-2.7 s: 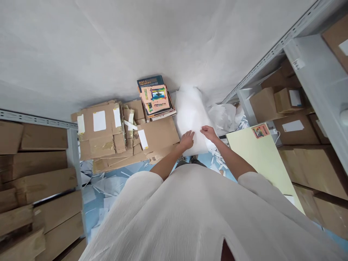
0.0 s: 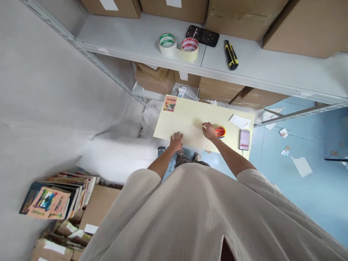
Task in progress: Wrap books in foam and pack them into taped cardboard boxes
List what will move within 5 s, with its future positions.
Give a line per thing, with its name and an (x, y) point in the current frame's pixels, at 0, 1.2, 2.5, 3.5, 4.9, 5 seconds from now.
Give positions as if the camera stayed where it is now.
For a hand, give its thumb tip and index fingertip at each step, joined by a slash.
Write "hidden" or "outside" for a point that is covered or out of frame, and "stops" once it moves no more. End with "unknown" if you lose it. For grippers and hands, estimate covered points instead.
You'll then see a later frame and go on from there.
white foam sheet: (190, 136) (186, 129) (192, 132) (192, 132) (193, 129) (193, 129)
small pink book: (170, 104) (170, 104) (174, 102) (185, 127) stops
left hand: (182, 144)/(183, 134) (176, 124)/(174, 117) (170, 107)/(168, 106) (181, 132)/(178, 132) (180, 136)/(185, 131) (179, 135)/(184, 129)
right hand: (203, 128)/(201, 125) (195, 135)/(193, 129) (190, 137)/(190, 129) (198, 142)/(198, 135) unknown

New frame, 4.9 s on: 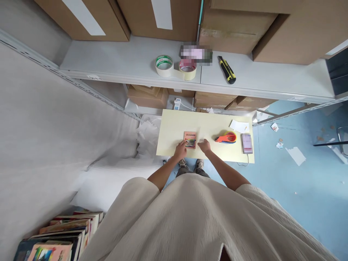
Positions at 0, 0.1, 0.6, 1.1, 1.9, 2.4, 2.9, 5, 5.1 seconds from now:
white foam sheet: (193, 137) (193, 137) (191, 137) (190, 139) (196, 138) (192, 138) (191, 139) (177, 127) (176, 125)
small pink book: (190, 140) (189, 140) (190, 139) (190, 141) (197, 140) (193, 139) (191, 140) (175, 127) (175, 125)
left hand: (184, 150)/(188, 143) (184, 148)/(187, 142) (182, 144)/(186, 139) (184, 148)/(187, 141) (196, 145)/(196, 141) (193, 138)/(193, 143) (187, 144)/(186, 141) (173, 138)/(172, 132) (172, 137)/(171, 131)

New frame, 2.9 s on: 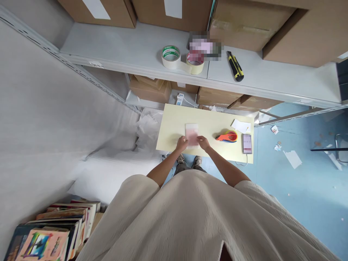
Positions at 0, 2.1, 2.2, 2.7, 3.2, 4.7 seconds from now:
white foam sheet: (191, 136) (177, 122) (176, 121) stops
small pink book: (191, 137) (177, 122) (176, 121) stops
cardboard box with white label: (97, 221) (97, 221) (97, 221) (97, 221) (97, 221) (124, 243)
left hand: (188, 140)/(187, 137) (173, 134)/(173, 127) (173, 132)/(172, 126) (168, 130)/(167, 124) (166, 142)/(164, 136) (133, 253)/(125, 253)
right hand: (195, 139)/(195, 138) (180, 130)/(181, 128) (179, 129)/(180, 127) (174, 126)/(176, 124) unknown

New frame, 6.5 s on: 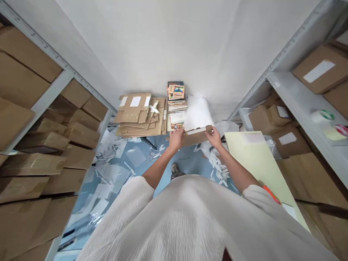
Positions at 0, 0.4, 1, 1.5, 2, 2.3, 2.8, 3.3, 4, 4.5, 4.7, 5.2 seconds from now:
cardboard box with white label: (195, 136) (223, 140) (264, 151) (262, 157) (264, 159) (264, 159) (261, 160) (258, 160) (260, 158) (259, 158) (259, 158) (262, 159)
orange and blue tape dispenser: (271, 194) (271, 194) (271, 194) (271, 194) (271, 194) (271, 194) (271, 194) (271, 194) (268, 191) (267, 193) (267, 193) (303, 193)
left hand: (183, 134)/(185, 134) (212, 131)/(209, 121) (262, 134)/(258, 129) (266, 140)/(263, 141) (267, 143)/(263, 144) (265, 144)/(263, 147) (260, 148)/(271, 141) (259, 148)/(264, 147) (261, 156)/(269, 155) (260, 158)/(270, 156) (260, 157)/(269, 156) (265, 158)/(273, 158)
right hand: (205, 132)/(208, 128) (243, 142)/(243, 144) (281, 165)/(278, 171) (273, 168)/(272, 174) (272, 168)/(278, 171) (275, 169)/(272, 169) (273, 168)/(289, 175) (271, 169)/(273, 171) (268, 194)/(270, 192) (262, 196)/(265, 192) (264, 196)/(265, 193) (312, 199)/(302, 196)

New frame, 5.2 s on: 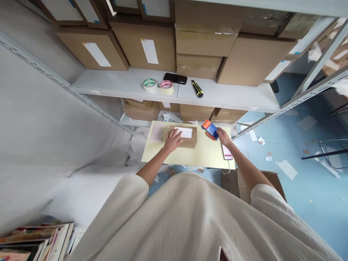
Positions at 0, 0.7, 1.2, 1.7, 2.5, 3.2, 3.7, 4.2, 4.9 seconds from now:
orange and blue tape dispenser: (210, 130) (192, 128) (191, 130) (187, 130) (182, 129) (180, 129) (179, 128) (180, 128) (199, 131)
left hand: (181, 140)/(182, 132) (177, 135)/(179, 130) (182, 126)/(180, 124) (178, 130)/(173, 124) (165, 130)/(160, 125) (171, 134)/(169, 130) (174, 137)/(177, 126) (174, 139)/(176, 126) (174, 140)/(175, 126)
right hand: (215, 129)/(212, 130) (190, 136)/(197, 130) (190, 137)/(196, 131) (189, 137)/(194, 132) (186, 135)/(189, 129) (185, 134)/(187, 128) (184, 135)/(186, 128) (185, 136)/(189, 129) (202, 140)/(207, 134)

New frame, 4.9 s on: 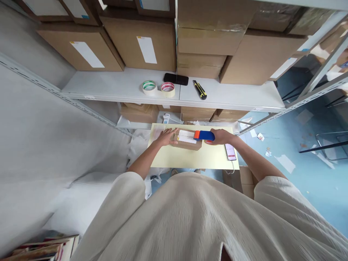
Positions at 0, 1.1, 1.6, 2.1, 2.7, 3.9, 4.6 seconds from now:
cardboard box with white label: (186, 139) (186, 138) (186, 138) (187, 140) (189, 131) (189, 138) (189, 139)
orange and blue tape dispenser: (204, 136) (208, 139) (214, 140) (212, 143) (217, 145) stops
left hand: (177, 144)/(177, 129) (176, 143)/(177, 128) (176, 144)/(177, 128) (177, 146)/(177, 130) (179, 139)/(173, 127) (176, 138)/(175, 138) (156, 138)/(155, 137)
right hand: (208, 144)/(211, 137) (217, 145)/(213, 137) (214, 143)/(218, 141) (212, 145)/(212, 143) (200, 136)/(203, 128) (204, 138)/(200, 139) (208, 139)/(205, 139)

